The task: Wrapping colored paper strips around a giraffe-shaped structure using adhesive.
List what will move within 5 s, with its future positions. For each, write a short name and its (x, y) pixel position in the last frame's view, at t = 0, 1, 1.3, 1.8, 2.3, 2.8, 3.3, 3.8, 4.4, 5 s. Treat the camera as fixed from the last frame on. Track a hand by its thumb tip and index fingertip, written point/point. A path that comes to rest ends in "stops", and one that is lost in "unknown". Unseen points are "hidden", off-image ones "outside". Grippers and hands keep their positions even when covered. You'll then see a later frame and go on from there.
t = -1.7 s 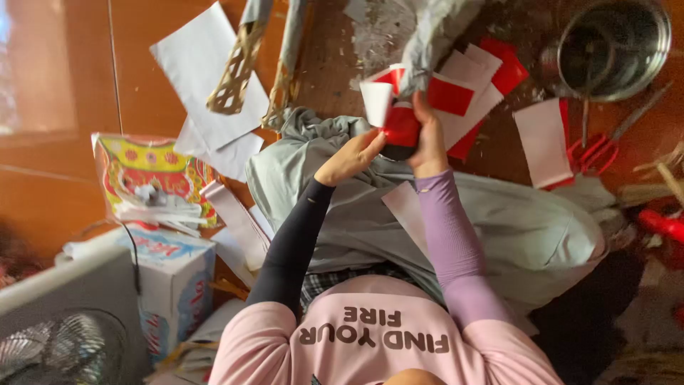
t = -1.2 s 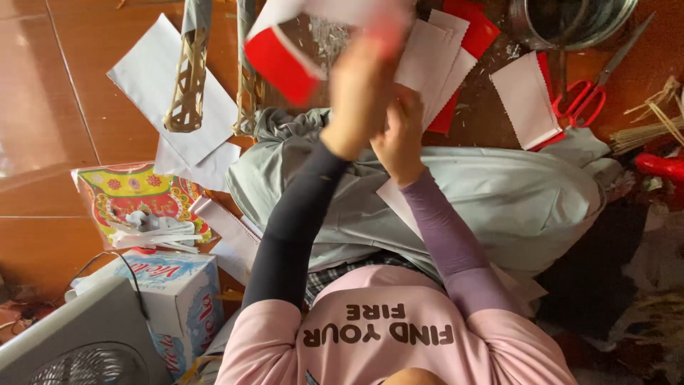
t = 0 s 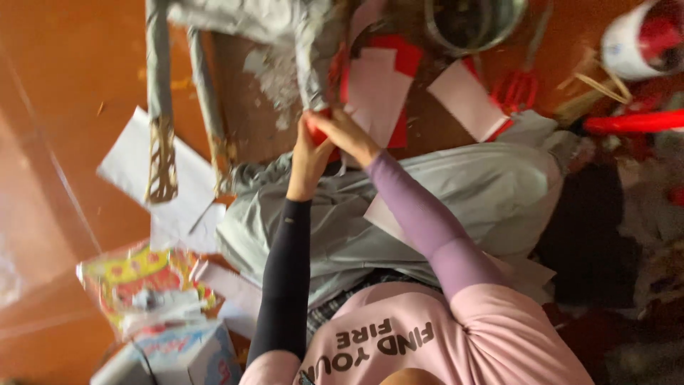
paper-covered bamboo giraffe frame: (251, 16) (256, 6) (262, 7) (246, 9) (260, 23) (258, 21) (238, 30) (244, 18) (229, 19) (256, 20)
red paper strip with white back: (326, 112) (320, 122) (264, 122) (357, 48) (362, 72) (304, 108) (332, 22) (349, 70) (358, 79) (323, 82)
left hand: (335, 132)/(313, 107) (294, 145)/(316, 148) (256, 120)/(214, 113) (322, 101)/(293, 74) (337, 112)/(305, 89) (338, 120)/(299, 83) (335, 52)/(340, 37) (334, 86)/(295, 60) (332, 97)/(305, 70) (337, 95)/(294, 63)
right hand: (310, 115)/(306, 113) (316, 112)/(314, 112) (317, 114)/(313, 104) (339, 101)/(340, 113) (354, 109)/(350, 126) (308, 86)/(305, 92) (305, 102)/(318, 73) (353, 77)/(351, 70) (382, 73)/(384, 62) (342, 87)/(341, 71)

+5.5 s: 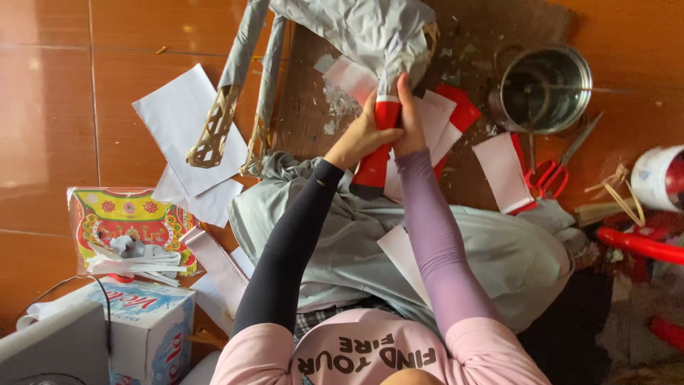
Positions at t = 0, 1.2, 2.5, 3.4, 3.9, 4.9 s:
paper-covered bamboo giraffe frame: (358, 27) (335, 19) (373, 22) stops
red paper strip with white back: (383, 107) (397, 80) (396, 72) (382, 75) (388, 77) (397, 79)
thin glue applicator stick: (531, 139) (531, 139) (494, 128) (396, 106) (479, 118) (552, 122)
left hand: (398, 132)/(378, 83) (397, 136)/(388, 93) (403, 83)/(403, 57) (383, 96)/(388, 58) (385, 106)/(395, 56) (384, 82)/(388, 63)
right hand: (408, 76)/(384, 76) (417, 80)/(413, 84) (492, 155)/(499, 140) (433, 141)/(426, 124) (461, 140)/(458, 124) (408, 77)/(409, 83)

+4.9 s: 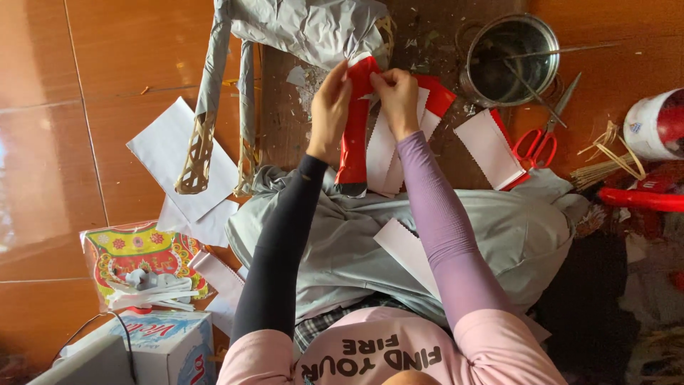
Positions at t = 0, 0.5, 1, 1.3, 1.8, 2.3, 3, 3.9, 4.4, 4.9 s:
paper-covered bamboo giraffe frame: (310, 24) (310, 24) (310, 24) (308, 6) (308, 27) (311, 53) (310, 151) stops
red paper strip with white back: (362, 77) (365, 68) (362, 74) (359, 82) (375, 82) (389, 76) (375, 158) stops
left hand: (348, 83)/(350, 63) (374, 79)/(373, 44) (346, 128)/(336, 105) (368, 150)/(362, 125) (322, 166)/(313, 142) (223, 147)/(226, 129) outside/(236, 376) outside (298, 362)/(355, 340) (303, 279)/(316, 264)
right hand: (374, 74)/(377, 79) (377, 74)/(388, 64) (404, 50)/(423, 31) (370, 15)/outside (421, 69)/(420, 64) (422, 145)/(392, 139) (463, 228)/(454, 219) (599, 310)/(606, 310) (548, 285)/(567, 280) (546, 294)/(563, 305)

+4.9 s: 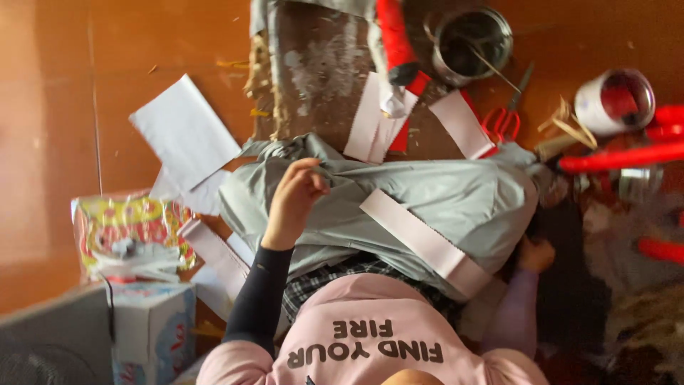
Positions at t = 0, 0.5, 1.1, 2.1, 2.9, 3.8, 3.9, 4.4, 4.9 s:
black paper sheet: hidden hidden (445, 163) (346, 224) (342, 229) (344, 212) (335, 202) (296, 190) (309, 195)
black paper sheet: hidden hidden (402, 176) (299, 142) (299, 142) (370, 132) (364, 131) (570, 167) (587, 290)
left hand: (296, 173)/(309, 161) (331, 172)/(343, 169) (381, 208)/(368, 156) (313, 209)/(342, 185) (323, 228)/(343, 200) (323, 209)/(328, 199) (318, 205)/(314, 203) (276, 199)/(283, 184) (287, 190)/(296, 174)
right hand: (519, 229)/(534, 238) (581, 242)/(582, 245) (424, 215)/(427, 197) (363, 236)/(352, 199) (347, 191)/(335, 181) (354, 153)/(355, 149) (361, 140)/(364, 139) (551, 184)/(584, 181) (558, 228)/(598, 224)

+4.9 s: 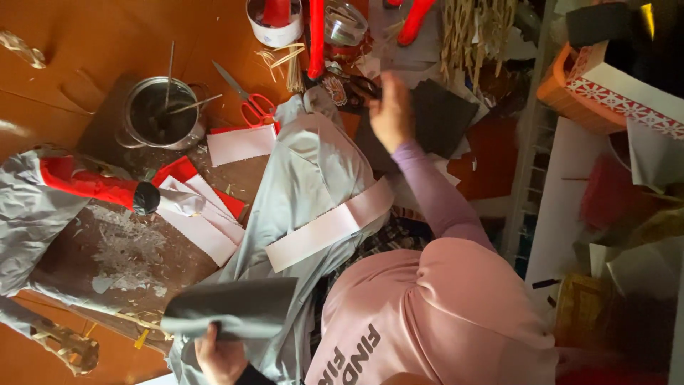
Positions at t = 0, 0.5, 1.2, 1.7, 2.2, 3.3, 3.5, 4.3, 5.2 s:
paper-covered bamboo giraffe frame: (27, 219) (27, 219) (27, 219) (27, 219) (27, 197) (0, 236) (0, 236) (0, 236) (12, 236)
black paper sheet: (230, 308) (253, 274) (227, 240) (229, 247) (233, 248) (186, 260) (178, 273) (126, 310) (151, 297)
left hand: (209, 332)/(202, 312) (238, 281)/(237, 277) (113, 378)/(91, 356) (114, 379)/(87, 362) (124, 346)/(110, 324) (175, 299)/(170, 288) (166, 323)/(166, 301) (125, 344)/(123, 320) (112, 295)/(103, 283)
right hand: (377, 101)/(385, 72) (223, 251)/(213, 245) (247, 222)/(241, 207) (249, 228)/(245, 215) (249, 230)/(249, 224) (223, 236)/(213, 222) (212, 242)/(197, 231) (126, 300)/(122, 297) (131, 292)/(111, 280)

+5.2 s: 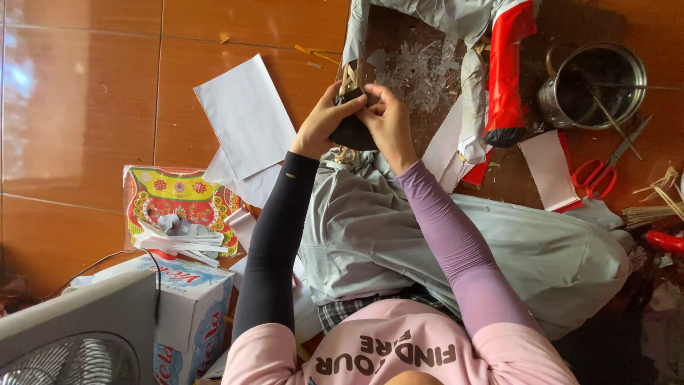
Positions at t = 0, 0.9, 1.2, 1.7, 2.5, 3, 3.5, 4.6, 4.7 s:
paper-covered bamboo giraffe frame: (438, 13) (429, 17) (446, 28) (473, 50) outside outside outside outside (431, 3)
black paper sheet: (355, 124) (366, 123) (371, 118) (358, 117) (334, 104) (328, 103) (339, 115) (382, 144) (380, 144)
red paper strip with white back: (439, 249) (439, 249) (439, 249) (439, 249) (439, 249) (456, 258) (563, 138) (598, 137) (605, 144)
left hand: (360, 96)/(354, 79) (364, 95)/(359, 76) (366, 98)/(361, 80) (362, 96)/(366, 91) (340, 80)/(350, 84) (333, 77)/(341, 84) (344, 91)/(350, 92) (386, 122)/(387, 122) (384, 124)/(384, 121)
right hand: (359, 107)/(365, 87) (397, 135)/(395, 134) (366, 127)/(370, 125) (370, 110)/(371, 100) (425, 181)/(422, 166) (452, 245)/(460, 232) (580, 126)/(585, 127) (617, 132)/(618, 125) (624, 140)/(631, 128)

